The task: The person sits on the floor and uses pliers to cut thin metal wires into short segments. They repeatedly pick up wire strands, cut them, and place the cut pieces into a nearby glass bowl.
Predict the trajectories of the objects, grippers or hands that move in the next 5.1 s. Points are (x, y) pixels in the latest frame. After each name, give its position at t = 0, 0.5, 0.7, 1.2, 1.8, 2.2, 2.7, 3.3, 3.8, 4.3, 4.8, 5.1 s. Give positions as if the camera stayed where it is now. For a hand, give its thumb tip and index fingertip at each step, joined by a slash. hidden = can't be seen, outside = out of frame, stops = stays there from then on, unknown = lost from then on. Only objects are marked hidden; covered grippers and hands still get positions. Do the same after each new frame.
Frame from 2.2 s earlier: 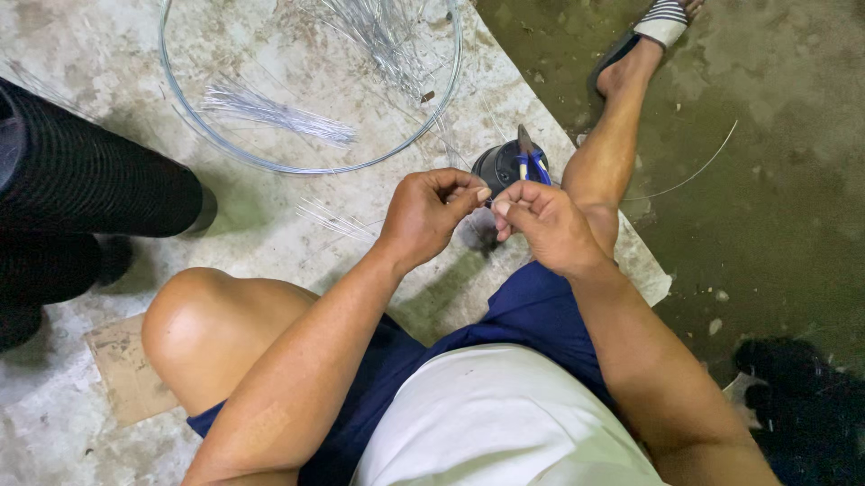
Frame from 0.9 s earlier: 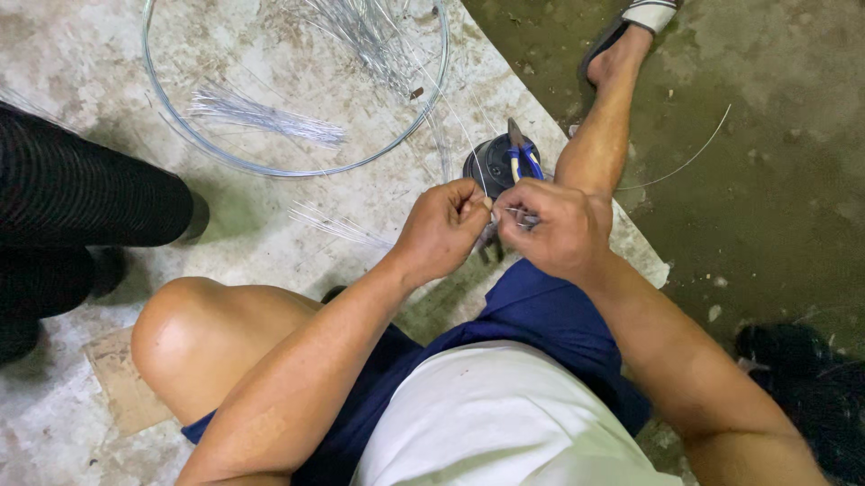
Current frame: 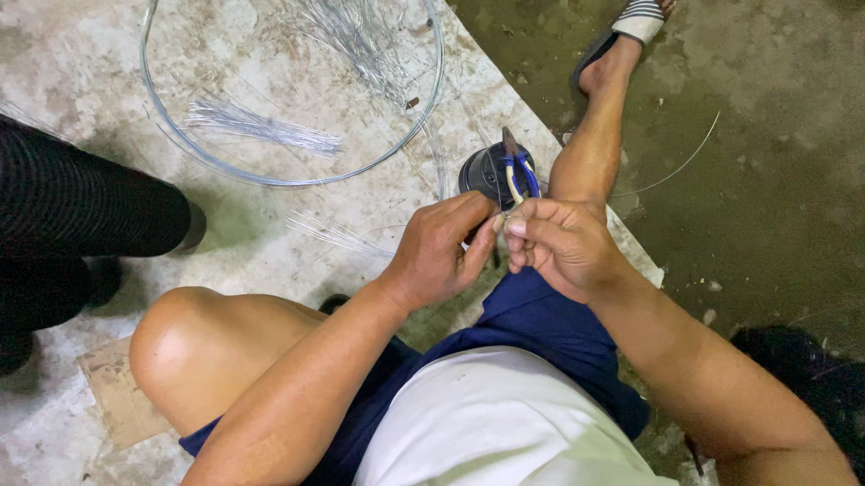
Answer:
looped twisted metal wire: (503, 216) (492, 222) (505, 217) (501, 222) (493, 233) (496, 214) (515, 234) (486, 173) (365, 109) (189, 60) (215, 69) (241, 64)
left hand: (496, 223)/(489, 223) (488, 227)/(484, 243) (497, 217)/(484, 232) (496, 231)/(486, 231) (486, 239)/(486, 251) (483, 220)/(477, 191) (509, 246)/(513, 233) (474, 192)/(482, 182) (366, 124)/(374, 118) (187, 84)/(210, 81) (215, 89)/(236, 85) (239, 89)/(257, 79)
right hand: (523, 222)/(519, 231) (514, 241)/(508, 230) (517, 234)/(514, 211) (521, 225)/(515, 227) (504, 244)/(505, 235) (512, 226)/(512, 217) (528, 232)/(533, 232) (489, 150)/(508, 160) (418, 71)/(414, 80) (357, 206)/(355, 208) (351, 202)/(355, 201) (383, 190)/(387, 190)

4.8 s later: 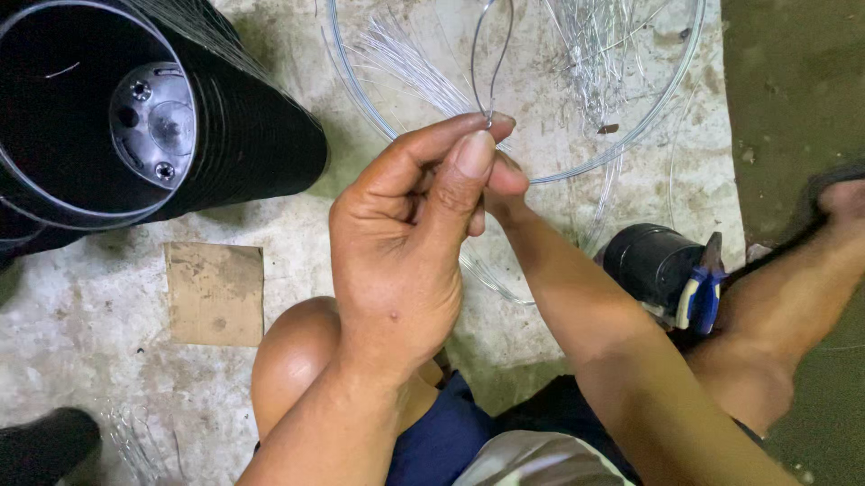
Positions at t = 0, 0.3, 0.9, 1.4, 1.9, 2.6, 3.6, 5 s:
looped twisted metal wire: (489, 108) (538, 126) (640, 205) (704, 255) (733, 307) (723, 360) (820, 417) (779, 436)
thin metal wire strand: hidden hidden hidden (606, 316) (672, 342) (599, 430) (801, 421) hidden
left hand: (481, 151)/(500, 133) (521, 176)/(538, 143) (623, 232)/(646, 198) (682, 277)/(703, 265) (713, 326)/(724, 321) (718, 391)/(735, 383) (781, 466)/(824, 466) (761, 474)/(766, 455)
right hand: (471, 175)/(474, 174) (513, 180)/(516, 180) (567, 220)/(561, 214) (644, 346)/(636, 296) (700, 369)/(697, 350) (741, 359)/(751, 337) (820, 396)/(821, 398) (810, 430)/(800, 410)

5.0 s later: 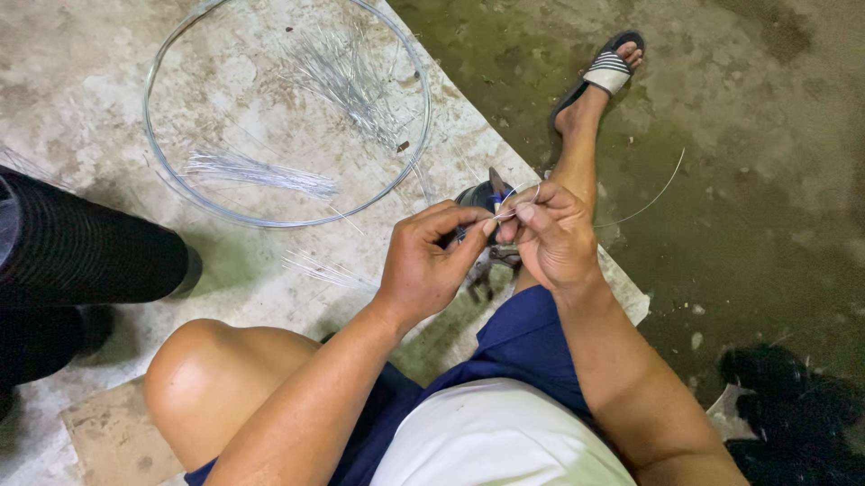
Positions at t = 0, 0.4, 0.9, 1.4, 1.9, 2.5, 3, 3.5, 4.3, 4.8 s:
looped twisted metal wire: (503, 215) (501, 217) (503, 223) (491, 216) (491, 236) (494, 222) (491, 226) (505, 245) (485, 218) (487, 227)
left hand: (487, 228)/(488, 220) (491, 228)/(491, 221) (493, 232)/(496, 230) (482, 221)/(483, 220) (483, 242)/(489, 231) (478, 233)/(482, 221) (483, 237)/(486, 226) (487, 255)/(492, 244) (476, 226)/(477, 215) (479, 239)/(481, 228)
right hand: (528, 210)/(519, 204) (530, 216)/(520, 211) (529, 220)/(516, 218) (501, 234)/(505, 228) (509, 231)/(511, 220) (509, 235)/(501, 231) (507, 230)/(509, 222) (510, 233)/(504, 234) (497, 234)/(498, 229) (506, 231)/(509, 223)

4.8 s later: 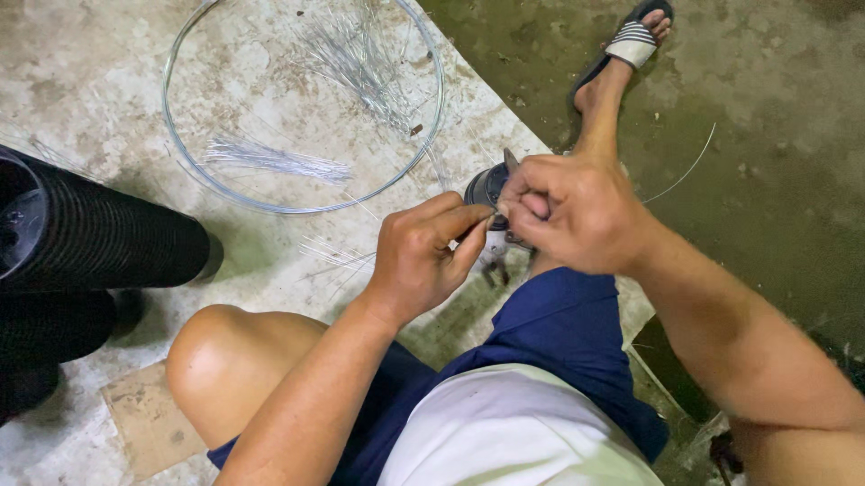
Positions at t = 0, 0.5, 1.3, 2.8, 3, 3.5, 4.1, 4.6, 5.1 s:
looped twisted metal wire: (496, 212) (507, 229) (504, 231) (508, 231) (515, 245) (520, 246) (515, 244) (534, 281) (544, 298)
left hand: (487, 224)/(489, 213) (491, 237)/(496, 228) (492, 244)/(494, 236) (500, 242)/(492, 240) (503, 252)/(500, 249) (506, 263)/(508, 250) (504, 258)/(503, 245) (518, 301)/(515, 290) (528, 316)/(528, 307)
right hand: (517, 216)/(520, 207) (516, 206)/(508, 211) (517, 240)/(522, 227) (524, 238)/(526, 232) (530, 239)/(524, 244) (541, 234)/(530, 241) (526, 252)/(532, 239) (548, 292)/(547, 278) (559, 312)/(561, 310)

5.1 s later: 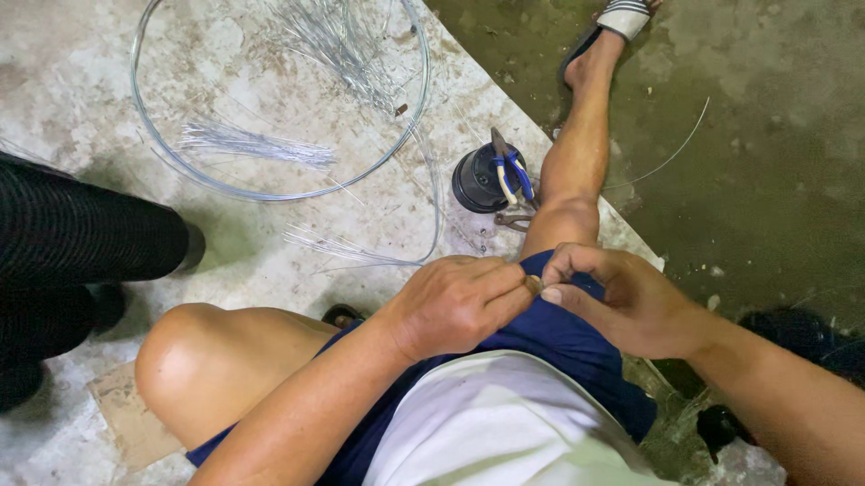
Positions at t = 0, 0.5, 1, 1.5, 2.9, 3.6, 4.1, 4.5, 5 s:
looped twisted metal wire: (537, 285) (540, 303) (520, 262) (485, 200) (440, 135) (455, 155) (459, 154) stops
pliers with blue and cream handles: (507, 159) (507, 159) (507, 159) (507, 159) (474, 207) (469, 214) (472, 215) stops
left hand: (520, 305)/(520, 296) (521, 320)/(523, 309) (505, 268)/(505, 257) (486, 238)/(486, 219) (419, 185)/(418, 177) (426, 196)/(427, 196) (433, 191)/(442, 201) stops
right hand: (553, 298)/(555, 295) (553, 312)/(557, 309) (540, 274)/(547, 266) (493, 216)/(485, 219) (477, 229)/(471, 221) (476, 236)/(479, 221) (476, 234)/(476, 222) (476, 243)/(463, 235) (478, 236)/(475, 229)

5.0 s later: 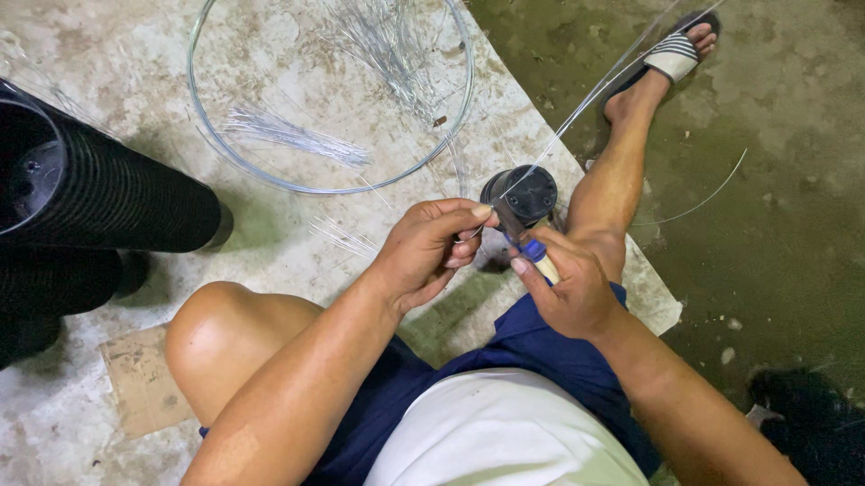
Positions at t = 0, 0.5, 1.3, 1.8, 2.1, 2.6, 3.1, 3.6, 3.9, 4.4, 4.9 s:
looped twisted metal wire: (516, 182) (513, 173) (514, 193) (526, 209) (525, 213) (530, 211) (518, 176) (529, 190) (525, 187) (524, 185) (520, 181)
pliers with blue and cream handles: (527, 244) (532, 237) (577, 198) (587, 180) (577, 189) (588, 182) (547, 243) (532, 254) (529, 251) stops
left hand: (480, 211)/(491, 226) (492, 206)/(485, 191) (479, 202)/(490, 203) (506, 231)/(514, 227) (500, 222)/(512, 235) (511, 235)/(522, 240) (482, 217)/(481, 198) (480, 236)/(492, 202) (472, 244)/(487, 201) (481, 227)/(486, 205) (485, 224)/(486, 206)
right hand: (518, 260)/(515, 253) (524, 254)/(527, 251) (545, 231)/(549, 234) (536, 214)/(553, 214) (523, 211)/(539, 214) (537, 212)/(551, 214) (532, 258)/(524, 250) (525, 279)/(516, 270) (524, 276)/(518, 261) (522, 271)/(517, 262) (523, 267)/(522, 257)

